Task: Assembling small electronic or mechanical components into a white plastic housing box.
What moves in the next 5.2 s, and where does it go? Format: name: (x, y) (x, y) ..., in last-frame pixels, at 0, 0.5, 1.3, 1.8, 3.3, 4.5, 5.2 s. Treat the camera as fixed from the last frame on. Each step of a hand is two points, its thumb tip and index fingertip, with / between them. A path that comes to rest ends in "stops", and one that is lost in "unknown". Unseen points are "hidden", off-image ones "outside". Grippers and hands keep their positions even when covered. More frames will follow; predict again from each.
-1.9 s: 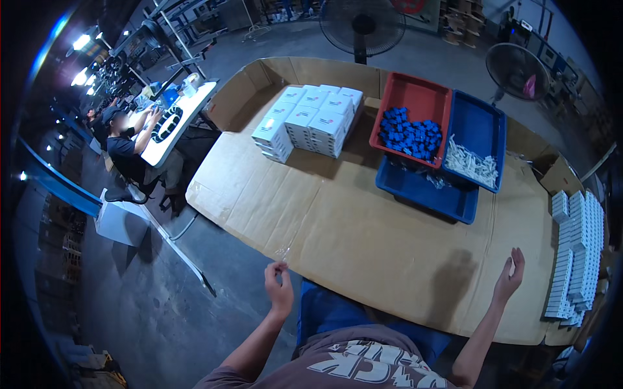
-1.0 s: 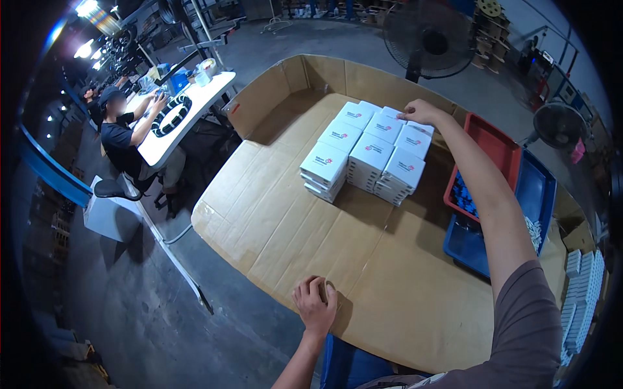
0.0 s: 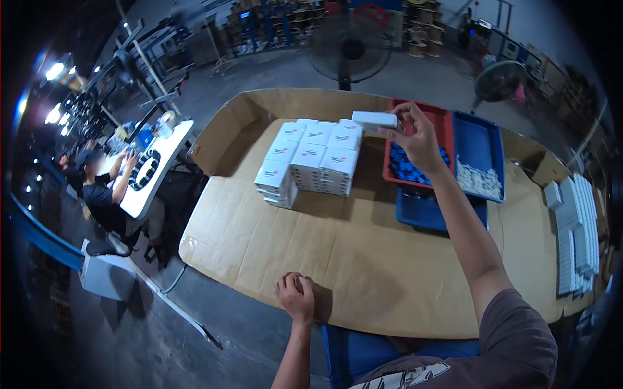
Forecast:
white plastic housing box: (375, 120) (452, 272) (441, 317) (436, 323) (427, 317) stops
left hand: (302, 279)/(300, 277) (298, 280)/(294, 274) (435, 313)/(439, 313) (429, 317)/(435, 312) (424, 310)/(427, 305) (418, 307)/(425, 305) (428, 311)/(431, 313)
right hand: (382, 132)/(391, 117) (460, 268)/(461, 247) (449, 316)/(451, 302) (452, 319)/(446, 308) (431, 336)/(437, 305) (432, 331)/(435, 300) (429, 335)/(434, 306)

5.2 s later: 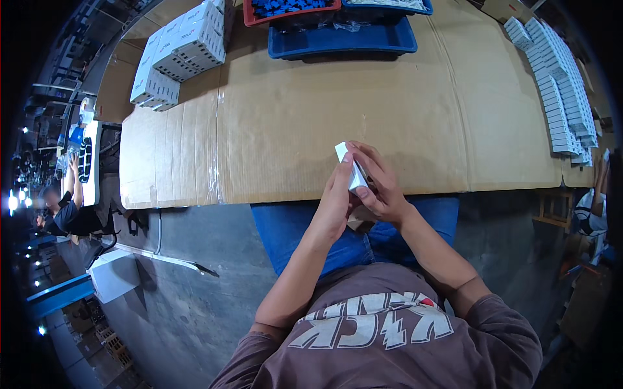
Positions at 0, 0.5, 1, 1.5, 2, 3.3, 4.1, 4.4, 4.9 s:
white plastic housing box: (351, 167) (353, 164) (352, 166) (346, 166) (333, 159) (335, 167) stops
left hand: (343, 156)/(361, 161) (346, 157)/(361, 157) (344, 159)/(360, 158) (338, 160)/(351, 153) (336, 158)/(321, 134) (337, 173)/(312, 134) (328, 175)/(321, 140) (336, 184)/(320, 141) (332, 192)/(317, 142)
right hand: (354, 192)/(349, 147) (361, 186)/(355, 146) (365, 185)/(355, 147) (370, 184)/(349, 148) (347, 180)/(342, 155) (355, 187)/(342, 158) (346, 195)/(345, 161) (349, 198)/(350, 164) (353, 197)/(344, 169)

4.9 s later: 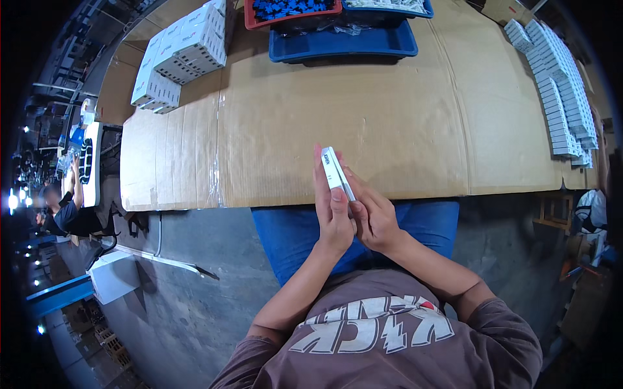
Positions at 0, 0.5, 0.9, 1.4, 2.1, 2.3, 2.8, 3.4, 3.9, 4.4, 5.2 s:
white plastic housing box: (337, 174) (342, 179) (343, 182) (341, 187) (365, 193) (366, 192) (357, 183) (359, 172) (352, 183) (346, 184) (334, 171)
left hand: (333, 196)/(318, 146) (359, 204)/(326, 148) (342, 209)/(336, 157) (335, 204)/(337, 158) (340, 184)/(368, 159) (355, 191)/(368, 158) (364, 182)/(351, 157) (369, 197)/(340, 143) (383, 211)/(341, 150) (365, 198)/(338, 154) (333, 193)/(316, 144)
right hand: (354, 201)/(346, 173) (344, 186)/(339, 168) (350, 194)/(342, 166) (351, 194)/(342, 165) (381, 172)/(360, 171) (382, 166)/(359, 168) (372, 157)/(357, 165) (377, 156)/(360, 164) (356, 181)/(347, 159) (356, 184)/(344, 166) (352, 213)/(347, 163)

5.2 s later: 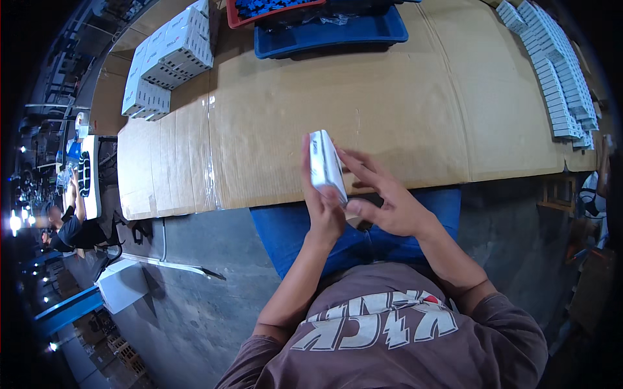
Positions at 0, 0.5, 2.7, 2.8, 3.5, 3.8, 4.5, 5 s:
white plastic housing box: (327, 166) (345, 180) (338, 155) (341, 157) (332, 158) (337, 163) (336, 180) (344, 182)
left hand: (327, 189)/(308, 139) (324, 166)/(356, 158) (349, 178)/(319, 130) (351, 183)/(319, 131) (320, 158)/(321, 129) (326, 174)/(327, 133) (322, 200)/(324, 142) (324, 208)/(334, 139)
right hand: (349, 208)/(341, 157) (344, 214)/(336, 162) (364, 162)/(354, 143) (360, 162)/(351, 146) (343, 190)/(342, 151) (352, 193)/(349, 156) (361, 162)/(341, 162) (368, 165)/(343, 171)

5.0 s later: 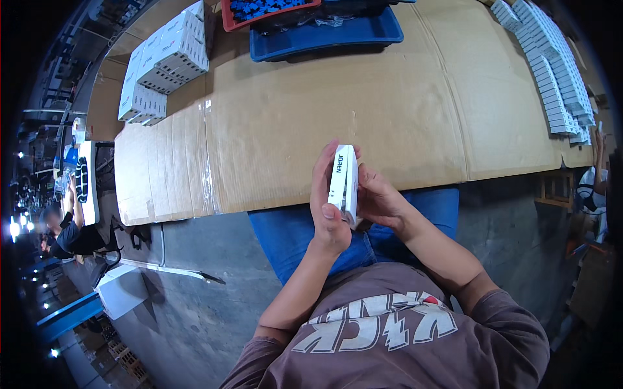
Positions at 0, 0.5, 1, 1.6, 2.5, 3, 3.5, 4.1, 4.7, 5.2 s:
white plastic housing box: (343, 184) (338, 172) (333, 181) (336, 185) (355, 176) (355, 173) (321, 169) (326, 170) (328, 176) (333, 171)
left hand: (323, 211)/(332, 141) (346, 189)/(326, 144) (358, 209)/(319, 147) (334, 202)/(323, 157) (336, 169)/(364, 165) (340, 171)/(356, 161) (311, 168)/(298, 146) (321, 170)/(325, 156) (322, 171)/(331, 162) (348, 197)/(304, 142)
right hand: (366, 167)/(341, 173) (348, 172)/(337, 155) (340, 178)/(332, 156) (346, 186)/(334, 165) (354, 213)/(352, 150) (374, 201)/(358, 147) (358, 192)/(342, 156) (351, 186)/(342, 163) (353, 188)/(346, 169) (346, 177)/(334, 160)

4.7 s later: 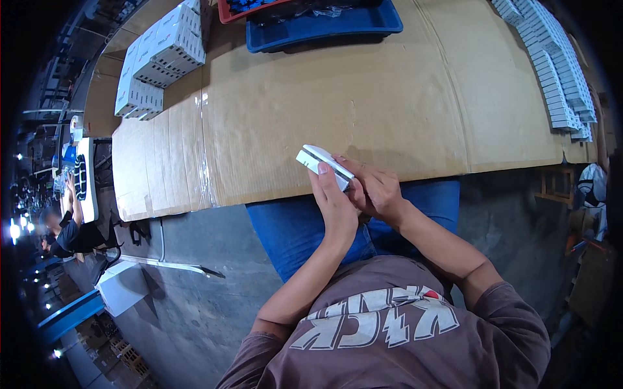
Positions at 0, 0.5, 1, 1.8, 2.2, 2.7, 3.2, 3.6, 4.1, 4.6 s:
white plastic housing box: (325, 167) (329, 162) (317, 160) (314, 165) (318, 169) (332, 171) (336, 172) (336, 177) (339, 173) (339, 166)
left hand: (318, 162)/(328, 154) (345, 189)/(300, 133) (294, 162)/(303, 130) (278, 170)/(301, 136) (270, 176)/(305, 132) (324, 185)/(311, 135) (351, 187)/(325, 139) (339, 193)/(325, 149) (352, 197)/(318, 144) (313, 160)/(338, 146)
right hand: (351, 179)/(344, 160) (343, 168)/(331, 151) (329, 194)/(328, 149) (333, 190)/(327, 156) (354, 150)/(339, 167) (352, 151)/(338, 158) (340, 167)/(337, 147) (342, 180)/(335, 156) (354, 166)/(334, 150) (339, 199)/(340, 142)

